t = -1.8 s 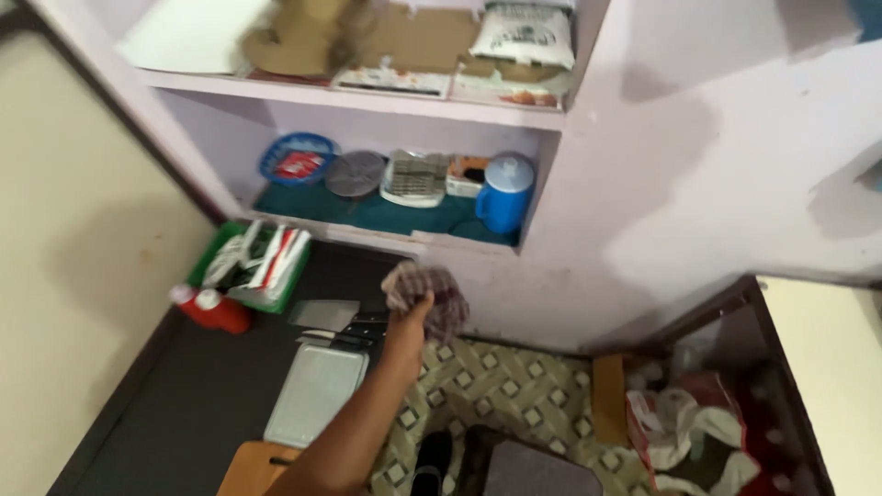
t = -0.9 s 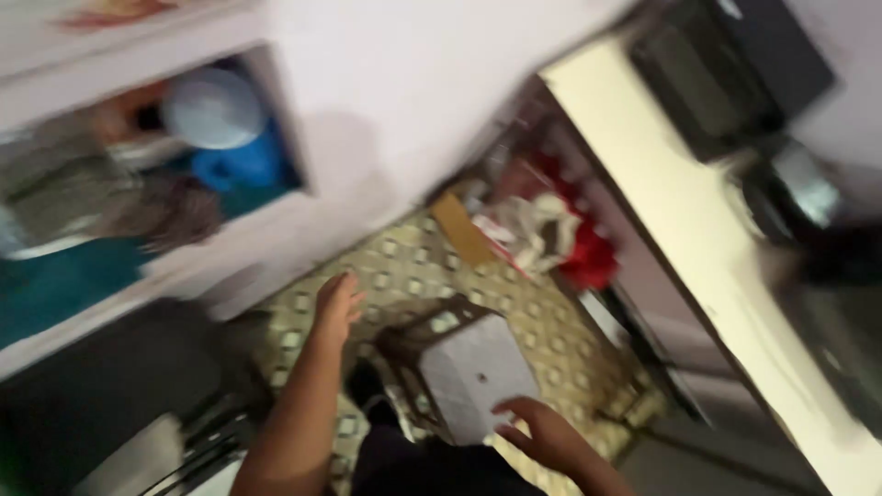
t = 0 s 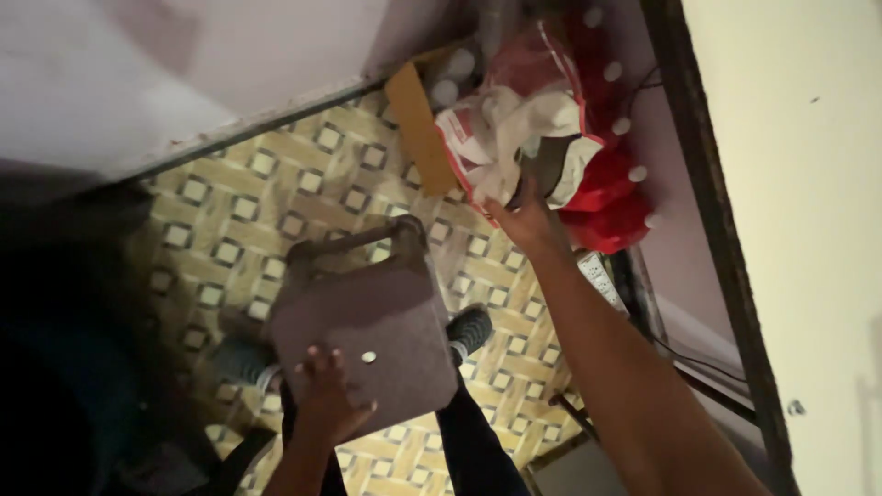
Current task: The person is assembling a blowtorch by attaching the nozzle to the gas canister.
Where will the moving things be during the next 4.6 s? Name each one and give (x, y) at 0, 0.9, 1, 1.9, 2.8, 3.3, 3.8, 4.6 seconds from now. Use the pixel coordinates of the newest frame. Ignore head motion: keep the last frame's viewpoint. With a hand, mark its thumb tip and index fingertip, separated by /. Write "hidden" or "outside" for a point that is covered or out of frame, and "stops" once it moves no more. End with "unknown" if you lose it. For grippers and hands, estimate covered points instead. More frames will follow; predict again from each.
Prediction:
white and red tote bag: (521, 131) (436, 349) (394, 390) (354, 428) (388, 380) (367, 392) (377, 381) (396, 354)
left hand: (371, 398)/(338, 350) (321, 406)/(325, 371) (294, 415)/(310, 375) (280, 416)/(300, 383) (273, 412)/(277, 383) (281, 410)/(290, 399) (307, 464)/(271, 389) (274, 432)/(279, 417)
right hand: (486, 207)/(524, 173) (504, 389)/(482, 366) (458, 451)/(429, 424) outside/(387, 487) (374, 370)/(366, 355) (372, 414)/(365, 365) (375, 411)/(361, 375) (293, 474)/(298, 430)

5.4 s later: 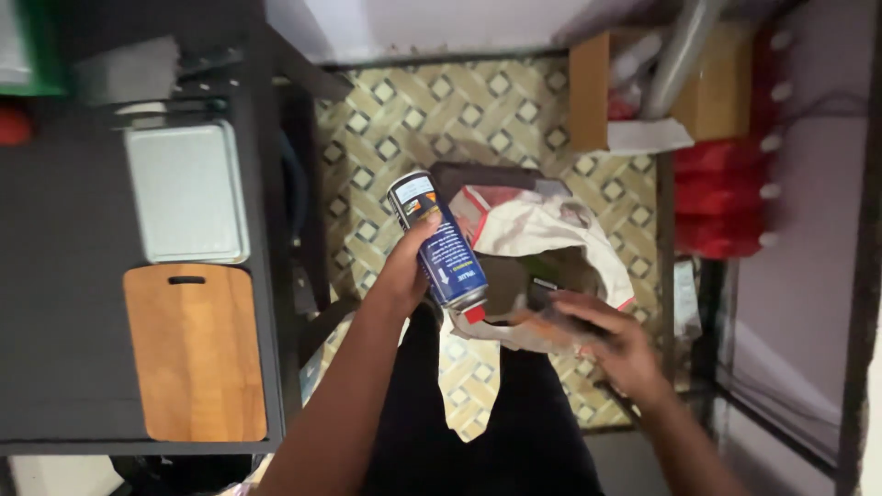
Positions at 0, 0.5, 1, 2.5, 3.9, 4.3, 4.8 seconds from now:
blue gas canister: (438, 244) outside outside outside stops
black and orange blister package: (568, 314) (632, 360) (424, 348) (359, 456) outside outside outside
brass torch nozzle with orange knob: hidden (615, 377) (418, 381) (364, 486) outside outside (337, 494)
small red canister cap: (474, 314) outside outside outside stops
left hand: (435, 218)/(456, 223) (378, 270)/(405, 276) (261, 397)/(299, 387) (246, 403)/(266, 382) outside outside/(313, 463) (271, 475)/(300, 441)
right hand: (571, 328)/(564, 300) (641, 381)/(649, 349) (436, 381)/(436, 336) (380, 471)/(371, 438) outside/(366, 483) outside/(363, 457) (335, 495)/(331, 442)

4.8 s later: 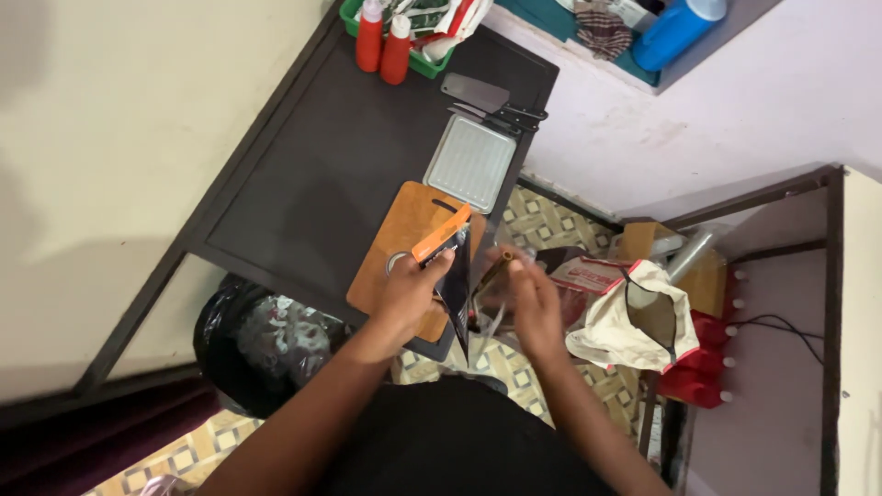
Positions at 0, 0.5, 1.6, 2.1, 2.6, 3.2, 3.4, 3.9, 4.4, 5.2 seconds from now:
black and orange blister package: (458, 282) (471, 282) (482, 271) (486, 273) (498, 283) (487, 289) (483, 304) (492, 330) stops
brass torch nozzle with orange knob: (488, 282) (480, 282) (481, 276) (468, 292) (457, 309) (440, 252) (438, 251) (465, 246) (458, 246) (386, 264)
left hand: (451, 254)/(457, 253) (465, 260)/(475, 236) (496, 268)/(485, 252) (446, 231)/(464, 231) (449, 226)/(473, 247) (473, 267)/(465, 270) (478, 271)/(463, 249) (503, 271)/(501, 255) (493, 266)/(491, 258) (490, 252)/(465, 249)
right hand: (512, 266)/(497, 250) (509, 267)/(490, 257) (517, 268)/(499, 251) (521, 257)/(512, 238) (513, 254)/(508, 245) (540, 268)/(528, 256) (530, 285)/(522, 275) (527, 298)/(515, 293) (516, 302)/(522, 265) (516, 296)/(527, 277)

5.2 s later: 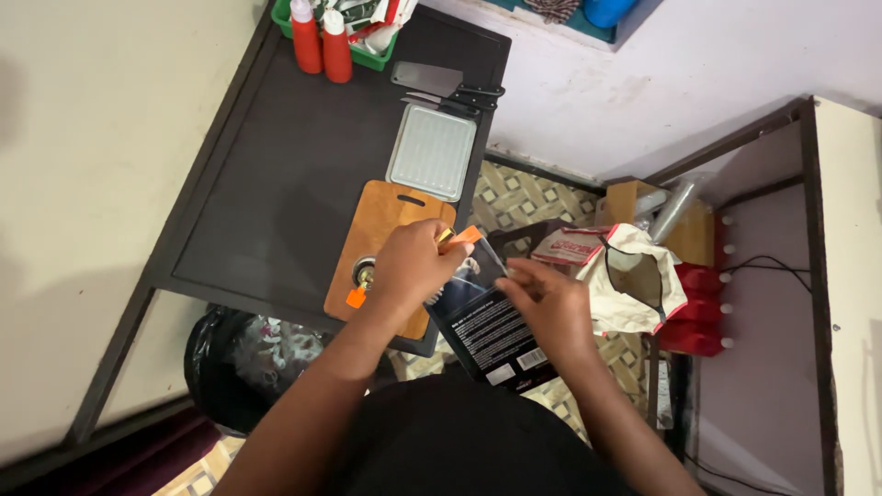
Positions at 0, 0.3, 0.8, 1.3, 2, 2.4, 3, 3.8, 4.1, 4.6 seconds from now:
blue gas canister: (365, 270) (365, 270) (365, 270) (365, 270) (328, 200) (321, 256) (319, 282) stops
black and orange blister package: (488, 314) (489, 312) (460, 292) (424, 153) (388, 211) stops
brass torch nozzle with orange knob: (369, 276) (365, 280) (394, 229) (339, 253) (321, 233) (297, 314) (293, 332) (288, 335) stops
small red canister cap: (374, 268) (374, 268) (374, 268) (374, 268) (315, 171) (293, 254) (286, 289) (270, 290) (276, 290) (292, 288)
left hand: (470, 244)/(446, 245) (464, 249)/(441, 250) (432, 236)/(409, 231) (256, 203)/(295, 207) (358, 239)/(328, 205) (362, 272)/(337, 239) (364, 293)/(338, 261) (357, 291)/(332, 261) stops
right hand: (505, 281)/(513, 260) (507, 297)/(510, 281) (495, 290)/(494, 270) (444, 181)/(448, 168) (340, 230)/(345, 210) (344, 261)/(342, 248) (361, 281)/(350, 274) (332, 286)/(335, 264) (354, 279)/(334, 278) (353, 280)/(346, 272)

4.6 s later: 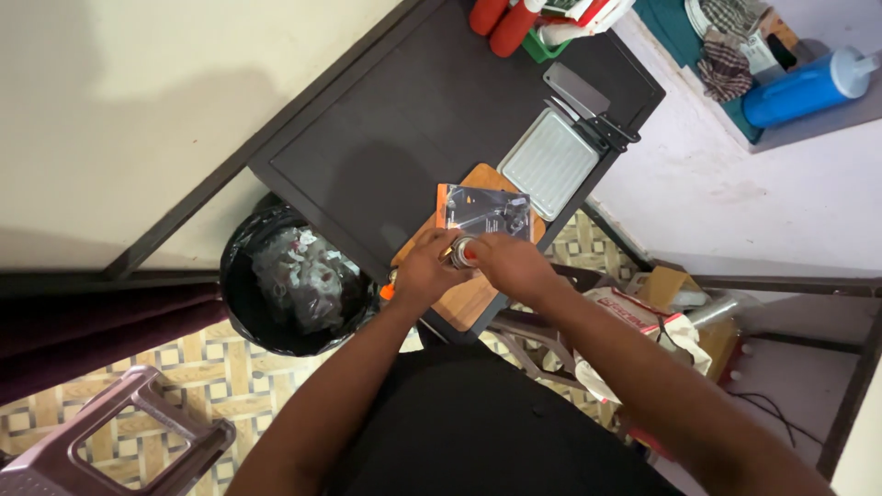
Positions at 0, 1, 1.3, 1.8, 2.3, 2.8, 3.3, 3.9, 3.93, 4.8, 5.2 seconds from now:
blue gas canister: (463, 252) (467, 253) (470, 242) (477, 239) (482, 236) (482, 236) (482, 236) (492, 259) (493, 259) (585, 300) (585, 307)
brass torch nozzle with orange knob: (391, 284) (395, 284) (392, 272) (436, 243) (422, 288) (494, 318) (589, 287) (588, 284) (589, 285) (648, 305) (655, 313)
small red canister cap: (470, 254) (476, 255) (478, 252) (503, 265) (520, 253) (520, 253) (520, 253) (520, 253) (520, 253) hidden hidden
left hand: (476, 274)/(461, 231) (474, 275)/(466, 234) (476, 267)/(465, 224) (464, 249)/(453, 222) (371, 222)/(386, 233) (440, 229)/(439, 264) (489, 262)/(488, 241) (493, 283)/(494, 240) (493, 283)/(495, 240) (584, 340)/(599, 266) (583, 341)/(608, 271)
right hand: (479, 262)/(475, 251) (474, 262)/(493, 256) (490, 251)/(499, 244) (503, 269)/(501, 258) (507, 253)/(511, 238) (511, 356)/(524, 311) (578, 320)/(583, 291) (586, 312)/(590, 282) (587, 312)/(588, 284) (641, 329)/(638, 294) (647, 336)/(646, 298)

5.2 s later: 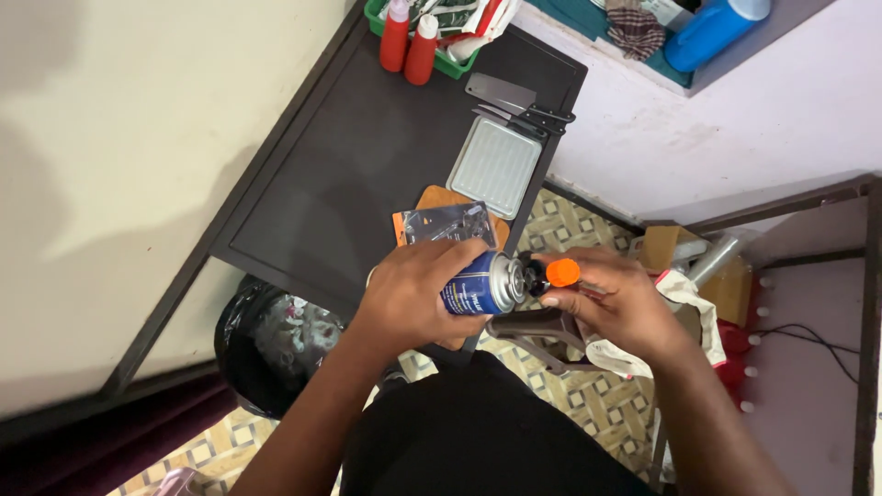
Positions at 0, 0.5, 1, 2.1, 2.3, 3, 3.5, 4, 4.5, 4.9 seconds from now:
blue gas canister: (466, 284) (452, 288) (450, 291) (450, 296) (448, 293) (450, 305) (467, 285) (493, 297) (492, 305) (481, 296)
brass torch nozzle with orange knob: (549, 276) (546, 280) (537, 285) (531, 284) (529, 280) (527, 293) (572, 272) (589, 282) (589, 293) (571, 293)
left hand: (481, 319)/(479, 244) (482, 324)/(485, 245) (481, 325)/(484, 248) (474, 332)/(477, 257) (474, 330)/(475, 255) (468, 348)/(471, 273) (481, 333)/(482, 250) (516, 345)/(506, 254) (515, 354)/(505, 262) (501, 343)/(491, 255)
right hand: (546, 300)/(538, 263) (540, 304)/(530, 261) (534, 305)/(535, 275) (524, 307)/(521, 284) (525, 304)/(521, 271) (534, 306)/(511, 278) (583, 297)/(573, 292) (603, 289)/(560, 281) (610, 302)/(573, 290) (589, 302)/(557, 292)

